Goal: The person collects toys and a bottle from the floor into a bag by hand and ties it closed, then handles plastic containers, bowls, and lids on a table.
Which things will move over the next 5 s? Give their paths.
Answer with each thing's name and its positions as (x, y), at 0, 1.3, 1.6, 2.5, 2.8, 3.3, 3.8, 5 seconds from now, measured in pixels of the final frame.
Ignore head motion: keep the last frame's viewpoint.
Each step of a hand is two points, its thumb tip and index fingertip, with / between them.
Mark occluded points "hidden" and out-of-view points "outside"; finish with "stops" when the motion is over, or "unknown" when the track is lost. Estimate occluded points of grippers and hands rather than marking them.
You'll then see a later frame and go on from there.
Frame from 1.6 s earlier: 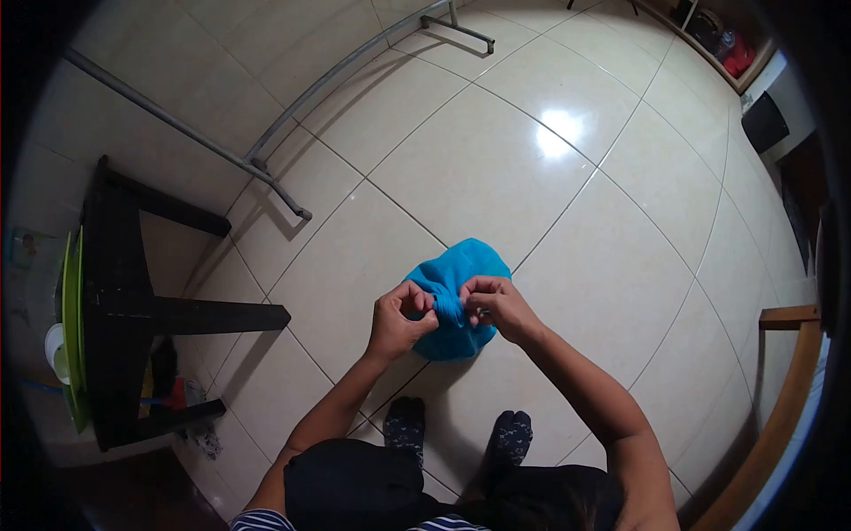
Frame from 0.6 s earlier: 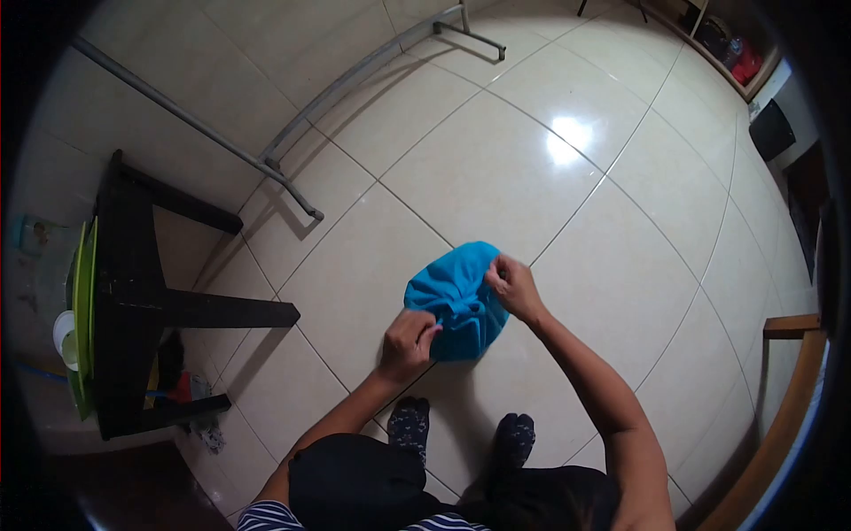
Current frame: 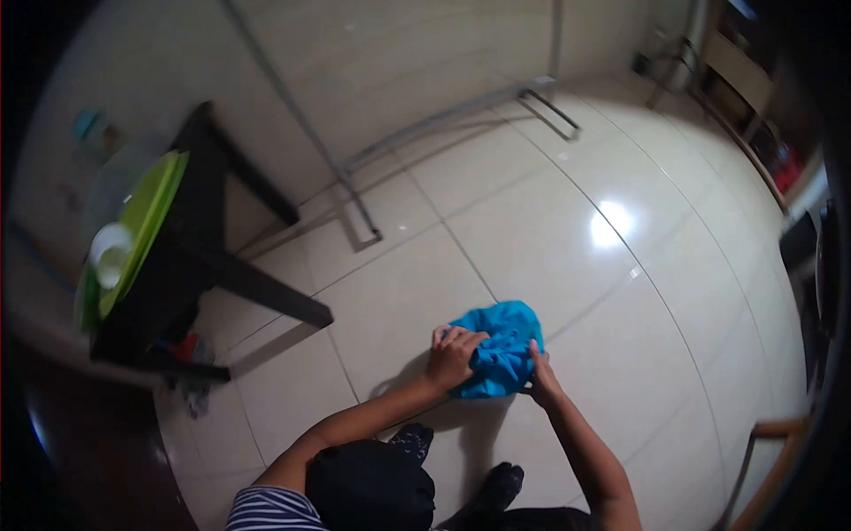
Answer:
blue cloth bag: (496, 349) (316, 210) (316, 210) hidden hidden hidden hidden hidden
clear square plastic lid: hidden hidden hidden (117, 197) (117, 197) (117, 196) (56, 237) (29, 261)
dark coffee sachet: hidden hidden hidden (115, 195) (115, 195) (115, 195) (115, 195) (75, 253)
left hand: (473, 361)/(486, 336) (385, 354)/(341, 300) (68, 421)/(71, 359) unknown
right hand: (531, 344)/(527, 351) (378, 373)/(414, 314) (54, 403)/(93, 300) unknown

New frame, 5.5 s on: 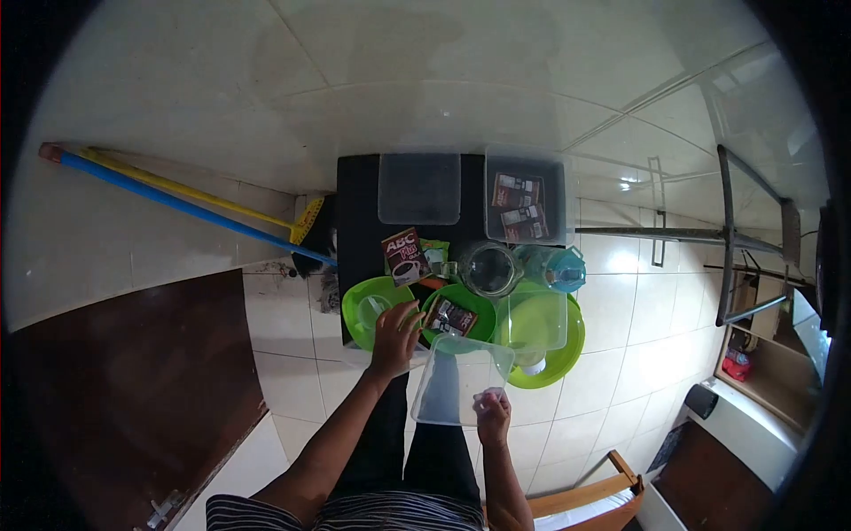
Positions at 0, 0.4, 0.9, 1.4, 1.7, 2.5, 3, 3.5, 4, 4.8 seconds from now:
clear square plastic lid: (461, 382) (463, 378) (415, 366) (403, 355) (450, 325) (437, 335) (438, 344) (417, 405) (417, 427) (427, 462)
clear square plastic container: (419, 187) (419, 187) (419, 187) (419, 187) (419, 187) (419, 187) (420, 188) (337, 242) (410, 403) (414, 444)
clear square plastic lid: (380, 333) (380, 333) (380, 333) (380, 333) (380, 333) (380, 291) (388, 300) stops
left hand: (419, 331)/(423, 312) (396, 322)/(408, 311) (394, 311)/(403, 300) (358, 292)/(362, 282) (350, 301)/(354, 293) (357, 273)/(353, 261) (381, 200)/(371, 199) (305, 279)/(287, 259) (322, 417)/(334, 357) (353, 466)/(363, 405)
right hand: (492, 395)/(488, 394) (494, 393)/(492, 392) (448, 372)/(441, 365) (438, 360)/(431, 358) (475, 346)/(471, 342) (467, 356)/(465, 350) (465, 366)/(463, 359) (458, 419)/(480, 384) (507, 461)/(528, 428) (520, 501)/(556, 463)

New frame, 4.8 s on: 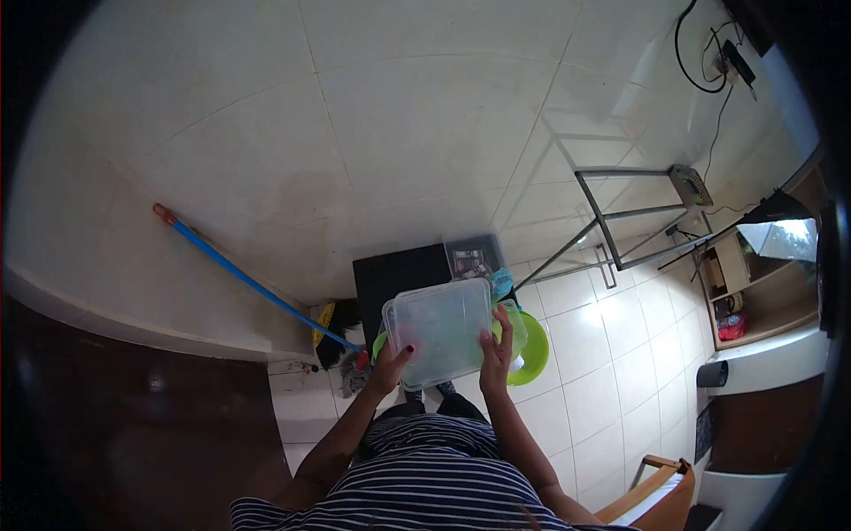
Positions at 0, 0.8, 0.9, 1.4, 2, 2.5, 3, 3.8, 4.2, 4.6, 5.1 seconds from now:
clear square plastic lid: (443, 331) (456, 348) (462, 349) (460, 344) (469, 359) (490, 347) (452, 317) (366, 336) (371, 329) (381, 331) (411, 342)
clear square plastic container: (436, 335) (455, 356) (461, 356) (457, 358) (471, 372) (488, 353) (452, 320) (364, 339) (369, 332) (382, 336) (409, 347)
left hand: (410, 346)/(409, 328) (419, 356)/(417, 343) (427, 358)/(427, 345) (434, 328)/(432, 308) (453, 335)/(452, 315) (438, 323)/(445, 318) (403, 290)/(419, 304) (330, 345)/(345, 349) (339, 346)/(354, 350) (354, 340)/(360, 343) (367, 345)/(381, 352)
right hand: (488, 330)/(497, 311) (512, 338)/(494, 330) (518, 339)/(502, 335) (516, 341)/(492, 333) (509, 343)/(506, 337) (551, 341)/(541, 342) (474, 366)/(482, 347) (392, 371)/(403, 355) (402, 352)/(401, 347) (411, 351)/(411, 346) (456, 320)/(447, 322)

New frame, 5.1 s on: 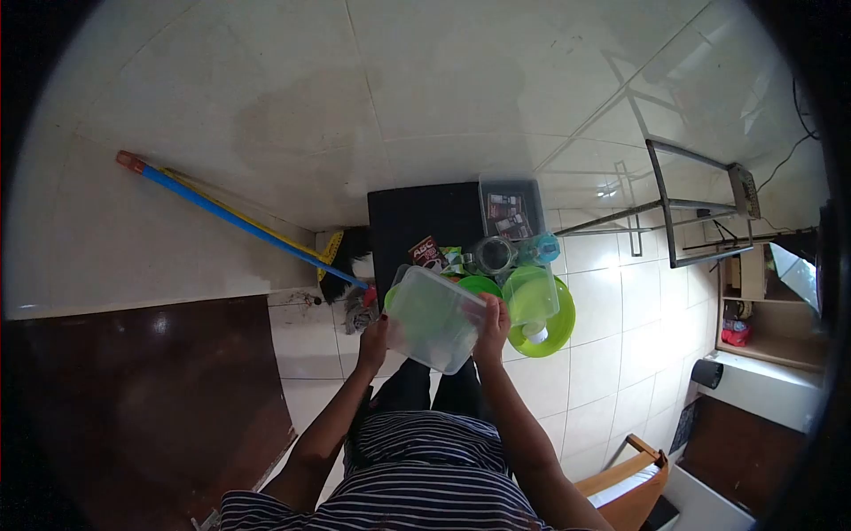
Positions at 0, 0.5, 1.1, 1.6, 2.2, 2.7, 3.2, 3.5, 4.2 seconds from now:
clear square plastic lid: (435, 317) (404, 274) (435, 206) stops
clear square plastic container: (432, 323) (404, 278) (435, 208) stops
clear square plastic lid: (421, 307) (421, 307) (421, 307) (417, 303) (414, 303) (466, 343) (538, 374) stops
left hand: (381, 316)/(396, 322) (363, 284)/(381, 296) (418, 231)/(419, 239) (402, 288)/(388, 267) (382, 307)/(382, 311) (397, 279)/(400, 280) (524, 319)/(529, 292) (532, 324)/(542, 279) (533, 344)/(558, 308)
right hand: (494, 300)/(481, 296) (459, 310)/(466, 300) (489, 338)/(486, 336) (520, 314)/(525, 311) (452, 340)/(461, 332) (487, 351)/(485, 350) (571, 373)/(563, 379) (561, 368)/(550, 370) (555, 357)/(548, 359)

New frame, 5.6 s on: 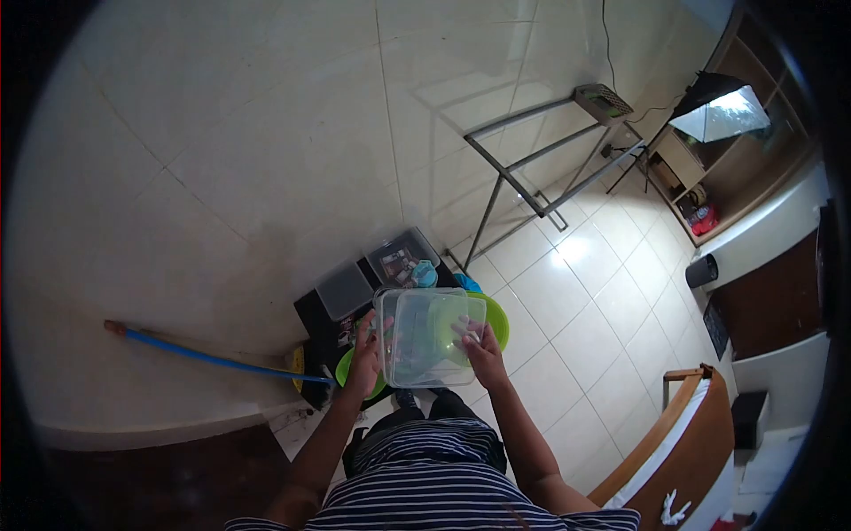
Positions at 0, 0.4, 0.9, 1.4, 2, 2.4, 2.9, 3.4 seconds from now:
clear square plastic lid: (431, 339) (430, 345) (404, 350) (400, 355) (382, 360) (367, 369) (369, 349) (348, 359)
clear square plastic container: (424, 336) (432, 348) (411, 354) (411, 366) (402, 366) (390, 372) (385, 350) (359, 362)
left hand: (377, 340)/(376, 314) (383, 351)/(381, 317) (368, 364)/(354, 327) (361, 390)/(355, 346) (366, 370)/(350, 337) (353, 375)/(337, 353) (340, 370)/(337, 354) (318, 376)/(335, 372)
right hand: (466, 337)/(469, 325) (456, 354)/(471, 331) (443, 346)/(451, 320) (446, 347)/(437, 336) (435, 346)/(418, 326) (410, 333)/(399, 328) (412, 308)/(401, 308) (379, 385)/(381, 362)

